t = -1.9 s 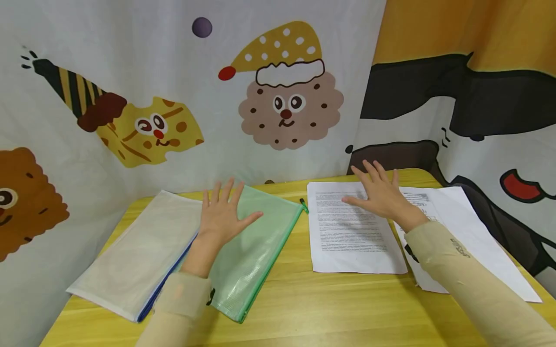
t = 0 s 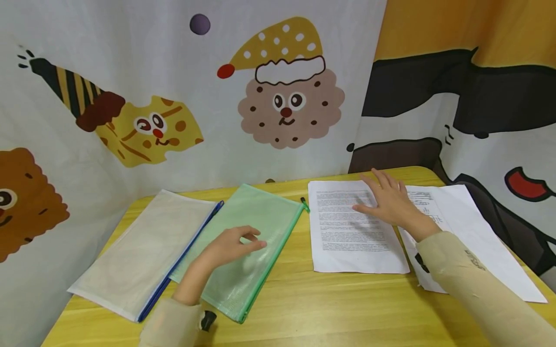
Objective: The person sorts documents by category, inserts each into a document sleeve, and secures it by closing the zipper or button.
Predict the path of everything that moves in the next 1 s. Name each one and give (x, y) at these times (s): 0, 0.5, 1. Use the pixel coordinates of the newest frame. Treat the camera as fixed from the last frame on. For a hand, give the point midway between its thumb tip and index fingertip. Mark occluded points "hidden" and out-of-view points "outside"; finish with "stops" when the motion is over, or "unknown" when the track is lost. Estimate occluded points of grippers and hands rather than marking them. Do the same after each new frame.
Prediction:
green mesh zipper document sleeve: (243, 262) (243, 262) (240, 234)
left hand: (265, 240) (265, 271) (262, 273)

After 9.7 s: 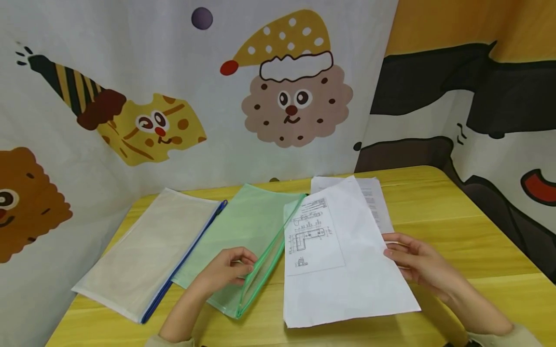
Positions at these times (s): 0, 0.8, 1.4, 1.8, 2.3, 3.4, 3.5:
white document with technical drawing: hidden (326, 251) (317, 251) (312, 250) (316, 247) stops

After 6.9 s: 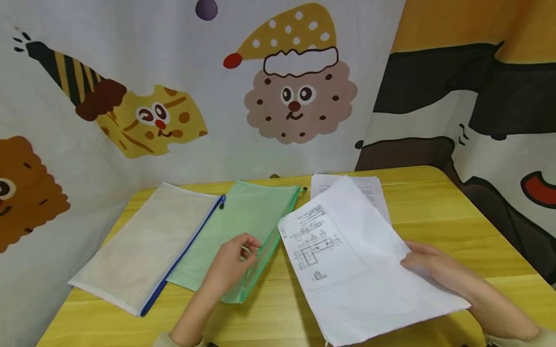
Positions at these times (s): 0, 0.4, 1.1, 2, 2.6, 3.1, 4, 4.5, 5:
white document with technical drawing: (359, 260) (341, 252) (313, 237) (304, 235) (295, 238) (284, 241) (273, 241) (259, 235) (253, 233)
left hand: (259, 253) (262, 255) (266, 255) (270, 256) stops

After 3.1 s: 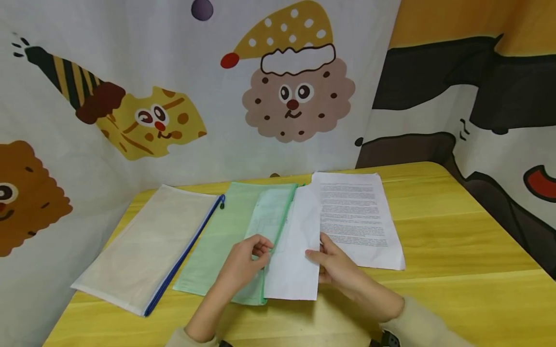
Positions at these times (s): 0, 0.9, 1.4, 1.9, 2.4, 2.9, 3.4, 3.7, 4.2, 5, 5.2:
white document with technical drawing: (284, 240) (273, 240) (259, 234) (253, 232) (247, 232) (241, 234) (236, 235) stops
left hand: (271, 253) (271, 253) (272, 252) (271, 252) (272, 251) (272, 252) (269, 252) (268, 251) (266, 253) (282, 252) (289, 232)
right hand: (308, 240) (310, 235) (299, 236) (292, 234) (284, 234) (276, 235) (293, 206) (302, 184) (303, 181) (300, 187) (299, 187)

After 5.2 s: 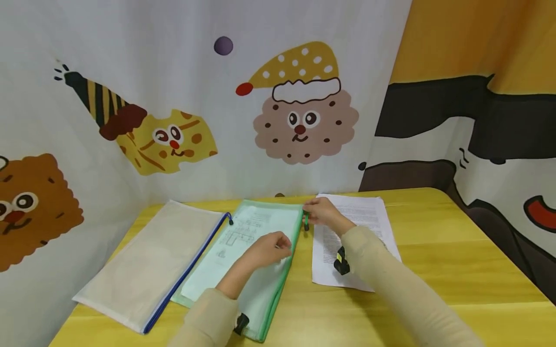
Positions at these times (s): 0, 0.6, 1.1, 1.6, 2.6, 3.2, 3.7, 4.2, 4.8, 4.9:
left hand: (293, 252) (304, 231) (303, 231) (305, 230) (300, 240) (288, 255) (283, 269) (280, 285) (272, 311) (270, 318)

